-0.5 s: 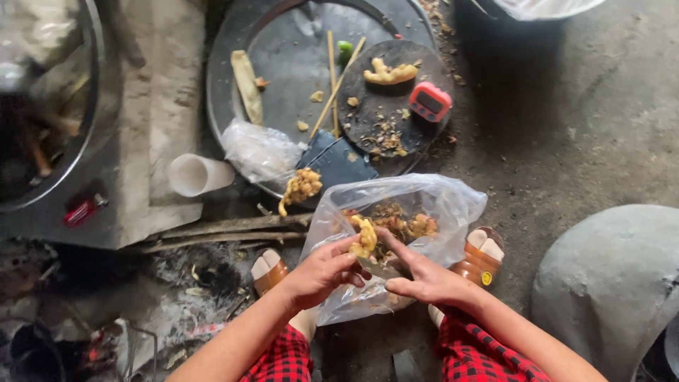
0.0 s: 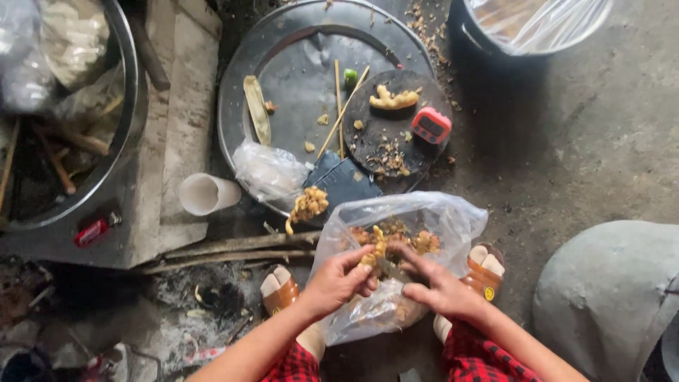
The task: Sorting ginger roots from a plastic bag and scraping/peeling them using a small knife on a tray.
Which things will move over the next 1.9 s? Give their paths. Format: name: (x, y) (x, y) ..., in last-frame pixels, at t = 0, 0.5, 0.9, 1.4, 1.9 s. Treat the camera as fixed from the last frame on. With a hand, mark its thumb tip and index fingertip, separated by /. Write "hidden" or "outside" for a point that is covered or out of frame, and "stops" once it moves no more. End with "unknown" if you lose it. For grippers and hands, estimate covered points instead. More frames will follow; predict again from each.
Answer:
small yellow ginger piece: (376, 250) (382, 244) (388, 237) (394, 239) (402, 238)
small knife: (395, 272) (394, 268) (404, 270) (406, 271) (412, 265)
left hand: (370, 267)/(374, 247) (377, 254)/(379, 246) (386, 256)/(381, 247) (388, 257)/(389, 246) (402, 258)/(407, 249)
right hand: (404, 287)/(393, 244) (394, 282)/(386, 244) (404, 286)/(397, 247) (405, 286)/(396, 251) (410, 283)/(409, 246)

